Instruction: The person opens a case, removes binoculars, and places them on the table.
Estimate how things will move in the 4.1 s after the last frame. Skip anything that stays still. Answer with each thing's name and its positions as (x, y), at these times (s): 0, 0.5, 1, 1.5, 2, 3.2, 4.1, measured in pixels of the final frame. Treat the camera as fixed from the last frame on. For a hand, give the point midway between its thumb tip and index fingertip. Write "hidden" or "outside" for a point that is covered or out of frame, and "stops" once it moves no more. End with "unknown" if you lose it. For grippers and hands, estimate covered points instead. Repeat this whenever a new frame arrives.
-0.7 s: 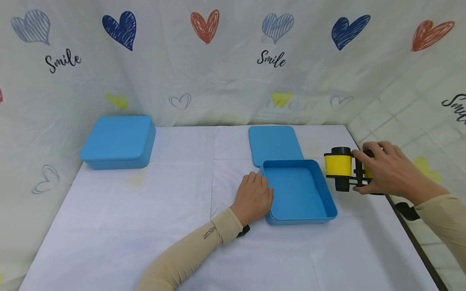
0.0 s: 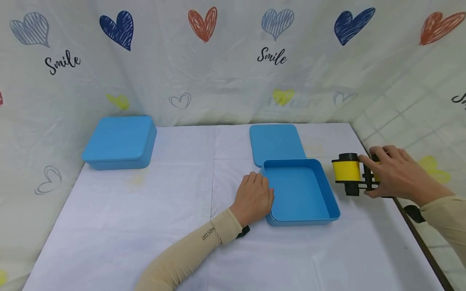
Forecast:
yellow and black binoculars: (362, 174) (355, 179) (351, 179) (348, 180) (345, 181) (336, 180) (336, 180)
left hand: (273, 191) (273, 191) (273, 191) (272, 191) (272, 191) (248, 177) (184, 151)
right hand: (370, 178) (362, 184) (358, 183) (356, 183) (352, 183) (368, 164) (302, 128)

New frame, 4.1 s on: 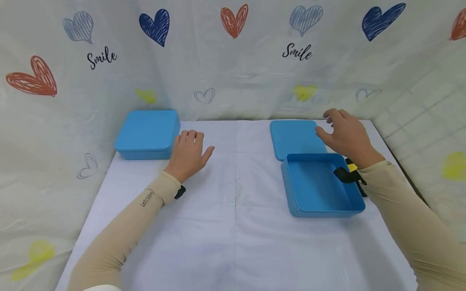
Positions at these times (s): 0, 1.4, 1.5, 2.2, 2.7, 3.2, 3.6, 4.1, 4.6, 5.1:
blue square case base: (147, 154) (147, 154) (147, 154) (147, 154) (147, 153) (146, 152) (149, 153) (154, 155) (159, 159) (163, 161)
blue square case lid: (147, 130) (147, 130) (147, 130) (147, 130) (147, 130) (147, 130) (150, 131) (154, 132) (160, 135) (163, 137)
left hand: (212, 143) (151, 137) (149, 137) (139, 135) (129, 137) (129, 140) (134, 142) (138, 146) (143, 149) (146, 152)
right hand: (327, 123) (239, 126) (235, 127) (208, 134) (187, 135) (176, 134) (177, 136) (182, 139) (188, 141) (192, 145)

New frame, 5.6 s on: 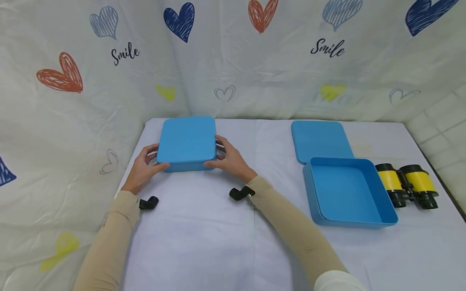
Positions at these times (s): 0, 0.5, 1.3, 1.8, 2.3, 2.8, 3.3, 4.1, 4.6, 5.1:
blue square case base: (187, 165) (191, 169) (196, 174) (201, 178) (205, 182) (209, 188) (212, 194) (214, 200) (213, 207) (212, 207)
blue square case lid: (186, 140) (191, 143) (197, 149) (201, 152) (206, 155) (210, 160) (213, 166) (216, 171) (215, 177) (215, 178)
left hand: (169, 154) (173, 158) (178, 163) (183, 166) (187, 170) (190, 176) (192, 182) (194, 187) (192, 193) (187, 179)
right hand: (216, 149) (220, 152) (226, 158) (232, 162) (237, 167) (241, 173) (245, 180) (248, 187) (247, 194) (251, 188)

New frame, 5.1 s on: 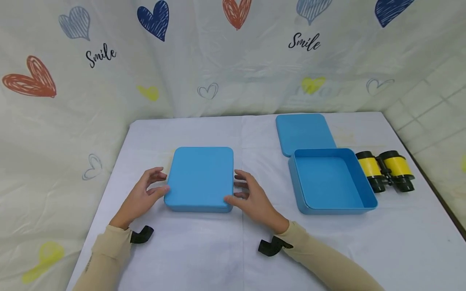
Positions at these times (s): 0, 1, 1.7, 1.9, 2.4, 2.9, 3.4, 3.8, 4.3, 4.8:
left hand: (172, 179) (179, 166) stops
right hand: (236, 184) (238, 169) (238, 175) (238, 175) (238, 174) (238, 174) (238, 175) (237, 172) stops

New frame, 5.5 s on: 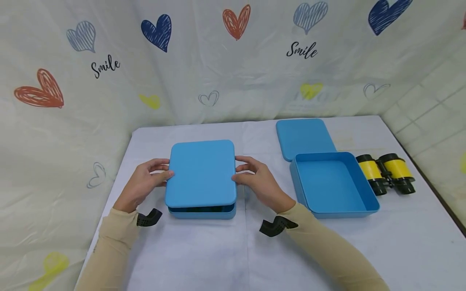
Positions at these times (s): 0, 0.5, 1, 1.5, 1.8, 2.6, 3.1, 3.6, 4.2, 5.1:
blue square case lid: (202, 173) (201, 164) (202, 157) (203, 150) (203, 144) (204, 133) (206, 129) (207, 129) (208, 134) (210, 139)
left hand: (178, 167) (176, 158) (176, 151) (177, 143) (178, 138) (181, 127) (184, 123) (186, 126) (189, 131) (192, 139)
right hand: (240, 167) (240, 157) (241, 150) (240, 142) (240, 137) (240, 127) (240, 124) (239, 126) (238, 133) (240, 139)

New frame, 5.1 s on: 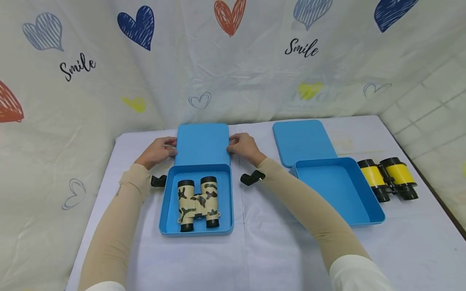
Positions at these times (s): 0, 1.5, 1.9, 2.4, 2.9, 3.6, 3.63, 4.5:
left hand: (182, 145) (173, 159) (172, 168) (174, 180) (173, 186) (169, 189) stops
right hand: (235, 143) (230, 146) (221, 163) (212, 185) (201, 199) (200, 208) stops

